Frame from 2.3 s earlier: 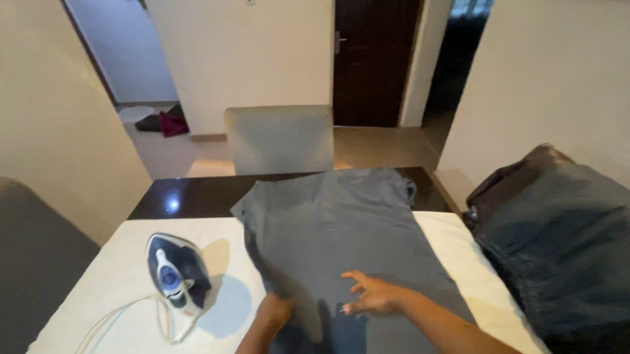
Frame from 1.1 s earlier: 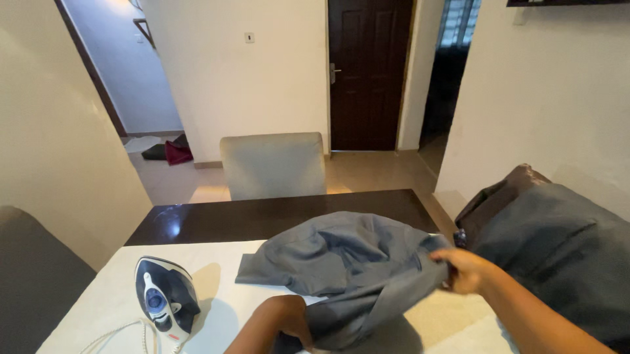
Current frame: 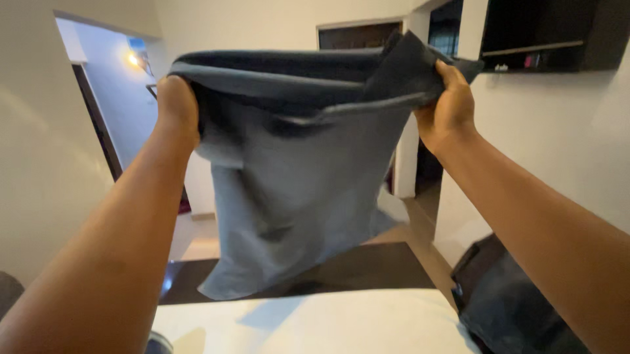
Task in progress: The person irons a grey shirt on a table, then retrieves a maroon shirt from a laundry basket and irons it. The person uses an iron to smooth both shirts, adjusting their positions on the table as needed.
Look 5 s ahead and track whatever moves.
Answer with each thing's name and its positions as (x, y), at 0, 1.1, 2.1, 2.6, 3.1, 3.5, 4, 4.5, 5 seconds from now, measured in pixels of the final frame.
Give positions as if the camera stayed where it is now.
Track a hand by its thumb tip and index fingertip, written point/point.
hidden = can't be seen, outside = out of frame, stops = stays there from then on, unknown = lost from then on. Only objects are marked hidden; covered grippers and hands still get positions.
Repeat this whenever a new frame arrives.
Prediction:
grey buttoned shirt: (300, 162) outside outside outside outside outside outside outside outside
left hand: (185, 75)/(213, 59) outside outside outside outside outside/(295, 353) outside outside outside
right hand: (442, 64)/(425, 60) outside outside (468, 334)/(461, 329) outside (352, 345)/(342, 351) (357, 293)/(347, 298) (305, 346)/(295, 341) outside/(285, 336)

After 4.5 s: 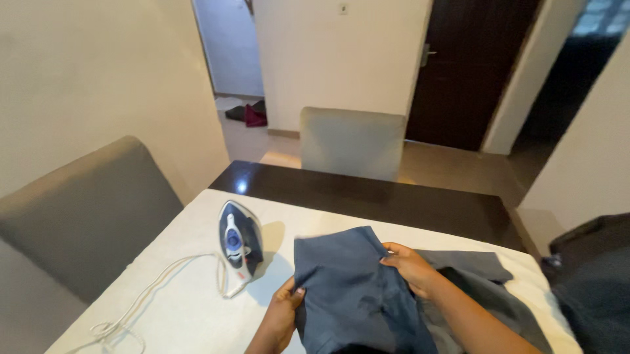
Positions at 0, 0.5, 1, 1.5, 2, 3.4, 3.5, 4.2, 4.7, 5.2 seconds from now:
grey buttoned shirt: (399, 305) (411, 302) (414, 297) (374, 289) stops
blue and white steam iron: (239, 243) (239, 243) (239, 243) (245, 238) (289, 275) (313, 262) (315, 259) (334, 280) (302, 293) (309, 276)
left hand: (304, 289)/(314, 274) (291, 301)/(277, 293) (292, 320)/(271, 317) (254, 324)/(250, 323) (240, 344)/(246, 347) (277, 299)/(277, 303) (277, 297)/(277, 302) (283, 324)/(281, 332) (255, 325)/(257, 333) (265, 329)/(265, 342)
right hand: (381, 259)/(370, 252) (340, 263)/(352, 247) (349, 316)/(353, 306) (237, 270)/(249, 254) (294, 235)/(289, 246) (301, 257)/(310, 242) (299, 251)/(309, 240) (338, 287)/(334, 276) (299, 299)/(305, 288) (295, 275)/(304, 259)

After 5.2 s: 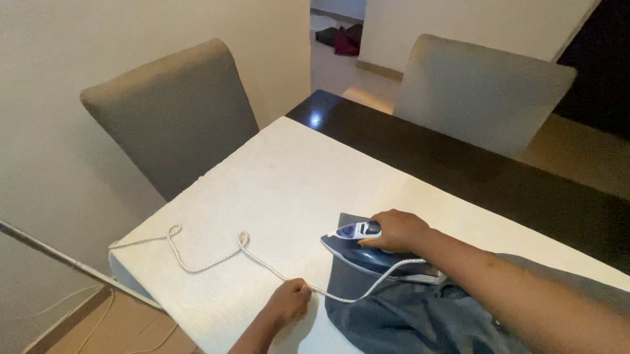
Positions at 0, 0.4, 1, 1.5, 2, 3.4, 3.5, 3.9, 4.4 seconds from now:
grey buttoned shirt: (458, 315) (458, 315) (458, 315) (458, 315) (458, 315) (458, 315) (458, 315) (495, 340) (493, 350)
blue and white steam iron: (376, 252) (389, 225) (406, 262) (390, 225) (406, 229) (291, 199) stops
left hand: (310, 287)/(307, 299) (321, 257)/(318, 244) (318, 267)/(317, 246) (319, 252)/(318, 244) (378, 264)/(374, 257) (259, 244)/(264, 245) (266, 259)/(272, 262) (327, 285)/(329, 282) (494, 305)/(489, 301)
right hand: (361, 246)/(375, 230) (368, 211)/(390, 200) (407, 268)/(411, 254) (376, 221)/(391, 210) (389, 202)/(412, 211) (282, 239)/(290, 220) (288, 247)/(296, 227) (549, 279)/(539, 272) outside/(534, 336)

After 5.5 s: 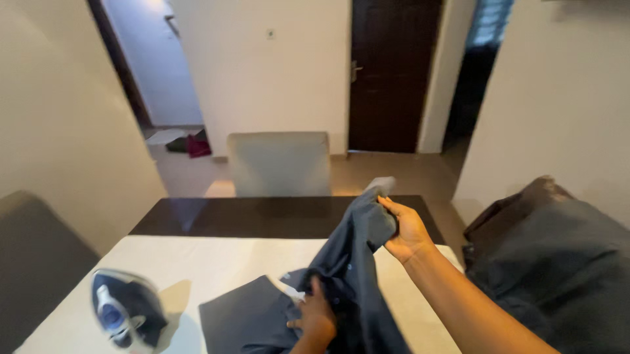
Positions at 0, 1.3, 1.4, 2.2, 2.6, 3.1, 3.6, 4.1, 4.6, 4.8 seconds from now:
grey buttoned shirt: (345, 280) (323, 276) (332, 290) (344, 293) (334, 283) (315, 286) stops
blue and white steam iron: (128, 312) (128, 312) (128, 312) (128, 312) (128, 312) (128, 312) (143, 300) (251, 321) (215, 314) (211, 313)
left hand: (345, 315)/(311, 274) (227, 311)/(236, 312) (224, 322)/(231, 323) (281, 323)/(251, 331) (263, 348)/(250, 341) outside outside (163, 331)/(168, 330) (196, 349)/(196, 351) (194, 339)/(193, 342)
right hand: (384, 199)/(375, 198) (221, 282)/(225, 241) (218, 315)/(220, 274) (301, 283)/(299, 262) (275, 294)/(276, 264) (184, 335)/(187, 320) (152, 297)/(154, 301) (239, 286)/(248, 302) (207, 316)/(216, 300) (205, 312)/(215, 299)

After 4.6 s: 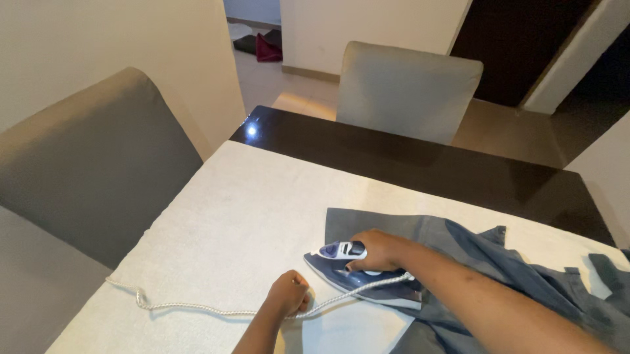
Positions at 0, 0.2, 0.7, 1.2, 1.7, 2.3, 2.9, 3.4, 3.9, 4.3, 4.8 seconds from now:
blue and white steam iron: (362, 273) (355, 270) (362, 270) (362, 249) (403, 253) (392, 256) (385, 262) (403, 254) (384, 289) (381, 297) (364, 295)
left hand: (304, 284)/(305, 287) (302, 273)/(302, 276) (305, 283)/(301, 271) (327, 282)/(314, 278) (333, 277)/(312, 278) (338, 269)/(319, 279) (345, 228)/(338, 232) (332, 227)/(326, 231) (326, 254)/(325, 258) (319, 279)/(319, 284) (246, 318)/(251, 321)
right hand: (348, 270)/(351, 252) (343, 264)/(349, 250) (348, 268)/(352, 256) (347, 230)/(363, 220) (386, 217)/(394, 233) (394, 215)/(393, 229) (386, 234)/(386, 251) (399, 215)/(399, 230) (373, 253)/(378, 268) (363, 268)/(373, 269) (340, 269)/(348, 267)

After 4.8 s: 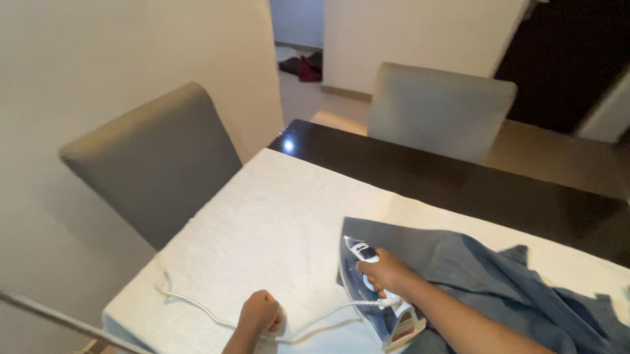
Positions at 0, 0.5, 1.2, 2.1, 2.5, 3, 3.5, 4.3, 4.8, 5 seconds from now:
grey buttoned shirt: (477, 290) (477, 290) (477, 290) outside outside outside hidden outside outside outside
blue and white steam iron: (377, 292) (282, 215) (290, 243) (290, 243) hidden hidden hidden hidden hidden hidden
left hand: (271, 304)/(274, 308) (252, 292)/(256, 290) (304, 277)/(310, 283) (562, 269)/(549, 258) outside outside unknown
right hand: (357, 266)/(365, 266) (287, 221)/(299, 207) (345, 272)/(339, 261) outside/(584, 320) outside outside unknown

